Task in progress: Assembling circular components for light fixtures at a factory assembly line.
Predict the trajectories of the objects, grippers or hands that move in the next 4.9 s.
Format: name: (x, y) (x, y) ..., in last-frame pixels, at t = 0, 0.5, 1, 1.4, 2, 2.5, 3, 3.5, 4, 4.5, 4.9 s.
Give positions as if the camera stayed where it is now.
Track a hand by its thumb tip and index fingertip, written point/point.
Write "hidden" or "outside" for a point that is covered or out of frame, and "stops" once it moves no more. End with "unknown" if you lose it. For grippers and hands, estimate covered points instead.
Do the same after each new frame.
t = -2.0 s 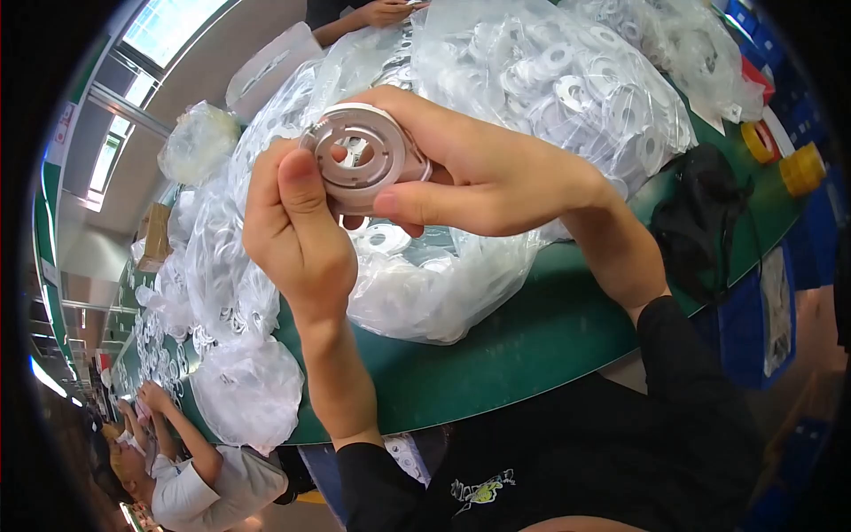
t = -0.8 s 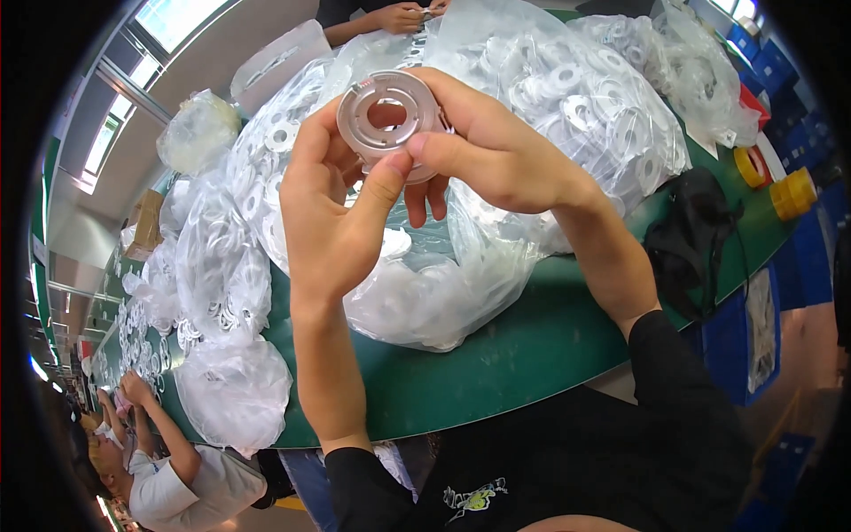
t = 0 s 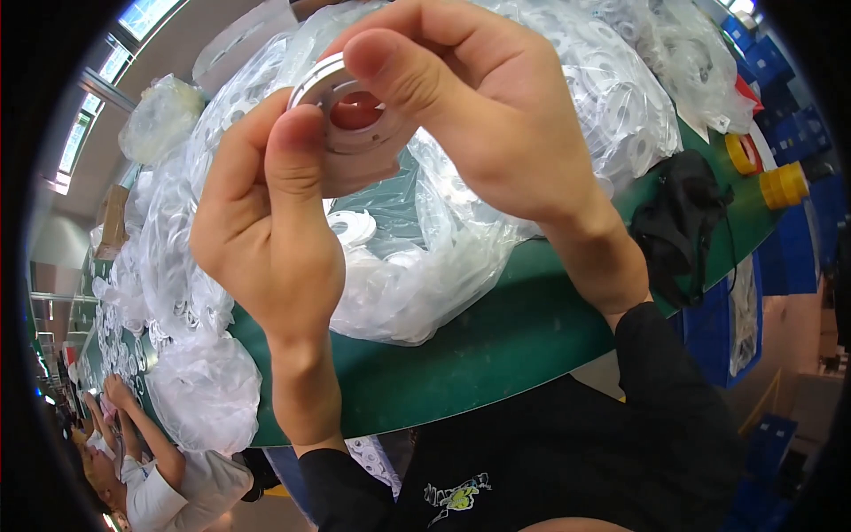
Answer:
white round plastic disc assembly: (348, 122) (344, 137) (350, 156) (327, 139) (322, 155) (303, 134) (336, 148) (342, 112) (351, 147) (312, 122) (294, 169)
left hand: (296, 115)/(300, 95) (278, 122)/(296, 108) (278, 138)/(292, 114) (281, 101)/(295, 107) (245, 134)/(277, 146) (257, 142)/(279, 125) (359, 189)/(363, 156) (309, 139)/(323, 114) (295, 125)/(301, 120) (297, 170)/(238, 59) (338, 158)/(272, 94)
right hand: (378, 31)/(340, 52) (365, 43)/(343, 65) (352, 76)/(362, 102) (331, 93)/(336, 103) (367, 158)/(353, 144) (346, 149)/(319, 131) (383, 175)/(349, 153) (381, 121)/(350, 106) (349, 86)/(351, 117) (348, 165)/(321, 145) (363, 225)/(313, 192)

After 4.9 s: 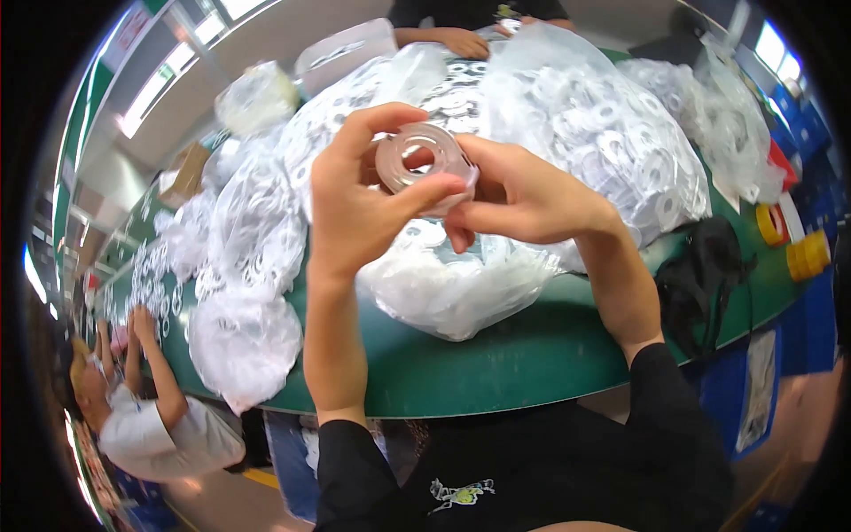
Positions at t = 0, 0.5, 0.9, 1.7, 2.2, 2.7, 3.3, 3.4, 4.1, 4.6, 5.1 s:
white round plastic disc assembly: (423, 166) (312, 439) hidden hidden hidden hidden hidden hidden hidden hidden hidden
white round plastic disc housing: hidden hidden hidden (472, 207) (461, 203) (404, 175) (459, 142) (460, 145) (478, 167) (451, 156) (476, 149)
small white plastic inner ring: hidden hidden hidden hidden hidden (394, 166) (450, 141) (450, 143) (471, 161) (447, 149) (473, 141)
left hand: (457, 168)/(422, 111) (294, 444)/(297, 440) (332, 449)/(337, 455) (248, 322)/(240, 306) (215, 328)/(206, 322) (427, 190)/(418, 122) (424, 142)/(428, 132) (427, 142)/(430, 130) (451, 153)/(442, 144) (263, 250)/(262, 243) (251, 270)/(245, 263)
right hand: (460, 219)/(428, 188) (454, 187)/(435, 162) (442, 179)/(437, 162) (476, 206)/(472, 205) (466, 205)/(463, 206) (438, 174)/(397, 180) (459, 153)/(451, 147) (459, 152)/(451, 147) (483, 152)/(470, 146) (486, 135)/(476, 132) (501, 133)/(485, 122)

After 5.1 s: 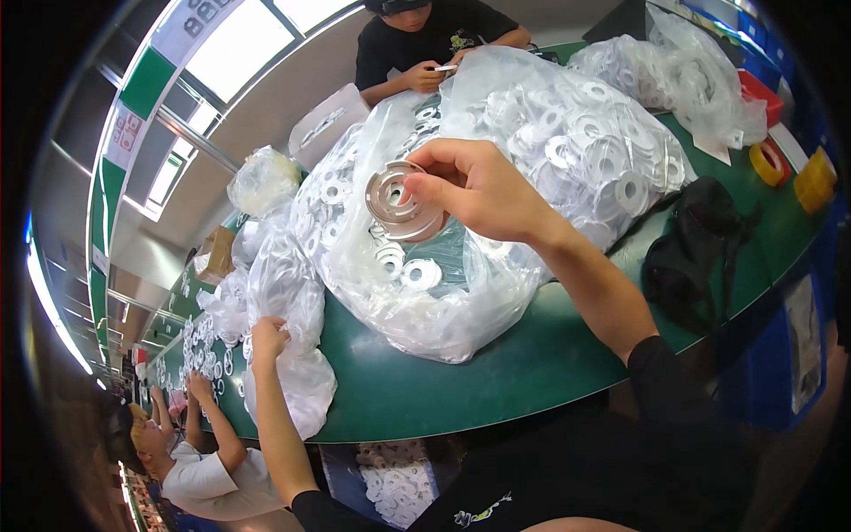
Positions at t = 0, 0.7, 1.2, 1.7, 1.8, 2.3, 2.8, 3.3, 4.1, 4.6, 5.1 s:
white round plastic disc housing: (404, 201) (383, 236) (403, 209) (404, 168) (399, 173) (379, 195) (377, 204) (381, 205) (408, 218) (410, 180) (386, 212)
white C-shaped plastic ring: hidden (303, 204) (375, 182) (390, 233) (392, 223) (392, 219) (388, 224) (379, 207) (405, 218) (408, 178) (382, 207)
small white plastic inner ring: (400, 196) (380, 232) (391, 198) (404, 163) (397, 169) hidden hidden hidden hidden hidden hidden
left hand: (288, 327)/(283, 322) (288, 220)/(288, 212) (365, 188)/(349, 167) (362, 206)/(356, 187) (375, 194)/(358, 179) (364, 205)/(327, 191) (366, 224)/(345, 201) (363, 216)/(352, 204) (387, 208)/(387, 226) (386, 185)/(404, 203) (333, 198)/(368, 215)
right hand: (416, 184)/(408, 176) (397, 214)/(386, 210) (416, 192)/(396, 178) (414, 163)/(412, 146) (411, 172)/(408, 153) (399, 203)/(392, 185) (399, 214)/(386, 194) (400, 198)/(386, 188) (399, 188)/(408, 200) (417, 152)/(412, 170) (392, 222)/(383, 207)

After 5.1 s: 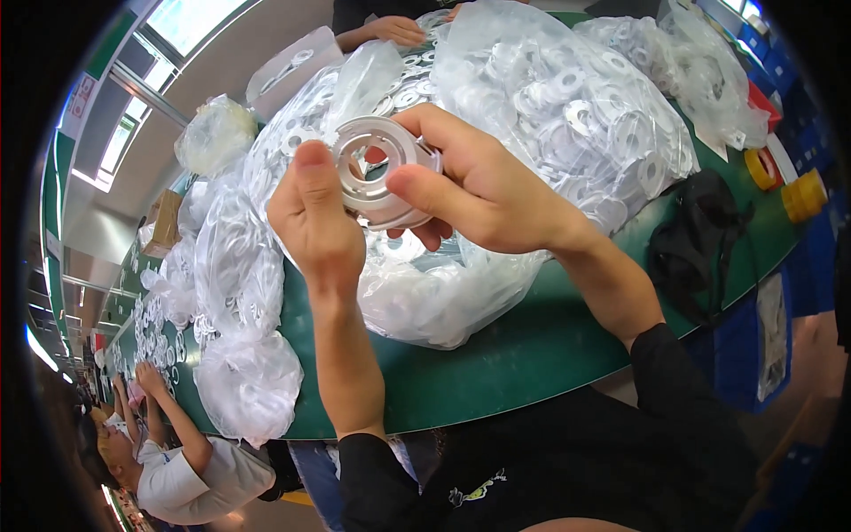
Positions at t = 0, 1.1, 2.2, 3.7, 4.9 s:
white round plastic disc housing: (383, 170) (394, 125) (415, 179) (379, 147) hidden
white C-shaped plastic ring: (376, 162) (391, 121) (413, 174) (376, 143) hidden
left hand: (306, 147)/(353, 174) (384, 131)/(390, 124) (384, 151)/(383, 164) (397, 166)/(369, 142) (370, 468)/(372, 467)
right hand: (393, 185)/(376, 163) (420, 136)/(408, 133) (415, 147)/(416, 172) (412, 162)/(398, 161) (414, 155)/(408, 136)

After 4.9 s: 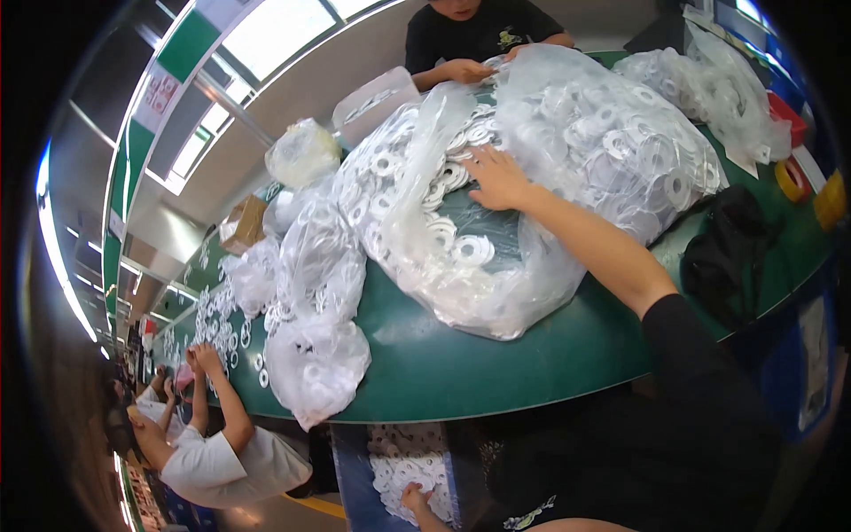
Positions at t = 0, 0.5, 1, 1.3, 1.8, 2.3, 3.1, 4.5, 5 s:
white round plastic disc housing: hidden hidden (488, 213) (512, 234) (433, 196) (455, 162) (469, 166) (477, 170) (464, 153)
white C-shaped plastic ring: hidden hidden hidden hidden hidden hidden hidden (440, 186) (407, 167)
small white plastic inner ring: hidden hidden hidden (299, 371) (427, 177) (455, 159) (470, 159) (478, 166) (464, 148)
left hand: (409, 483)/(411, 483) (338, 465)/(327, 464) (311, 356)/(308, 347) (310, 382)/(301, 371) (441, 201)/(422, 169) (443, 167)/(428, 144) (315, 285)/(312, 285) (446, 198)/(443, 185) (383, 171)/(380, 164)
right hand: (477, 185)/(472, 168) (499, 182)/(490, 168) (505, 203)/(486, 179) (507, 224)/(505, 213) (448, 161)/(431, 173) (466, 163)/(453, 146) (476, 149)/(465, 142) (474, 158)/(461, 159) (471, 142)/(464, 138)

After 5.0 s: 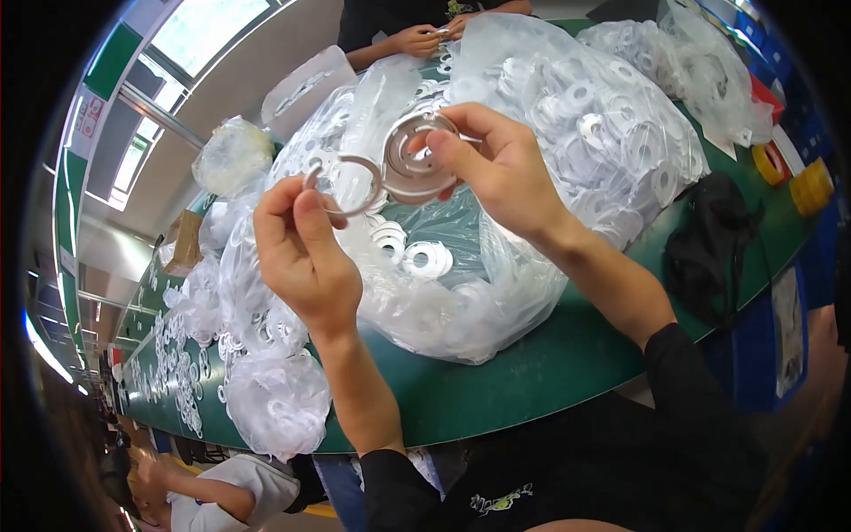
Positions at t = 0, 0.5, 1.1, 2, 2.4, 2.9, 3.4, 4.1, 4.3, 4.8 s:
white round plastic disc housing: (420, 157) (397, 188) (390, 229) (420, 220) (425, 197) (452, 206) (447, 198) (450, 208) stops
white C-shaped plastic ring: (344, 185) (405, 202) (390, 234) (415, 216) (422, 195) (447, 197) (444, 194) (447, 202) stops
left hand: (312, 195)/(308, 184) (371, 193)/(350, 175) (367, 222)/(359, 201) (391, 195)/(386, 191) (381, 173)/(390, 189) (419, 186)/(422, 191) (412, 184)/(434, 182) (430, 203)/(438, 189) (416, 210)/(421, 173) (421, 208)/(419, 165)
right hand: (430, 143)/(420, 134) (415, 188)/(407, 170) (421, 205)/(399, 195) (411, 181)/(406, 187) (415, 161)/(420, 173) (426, 162)/(438, 179) (438, 138)/(447, 168) (452, 162)/(441, 168) (451, 161)/(441, 166) (446, 151)/(426, 153)

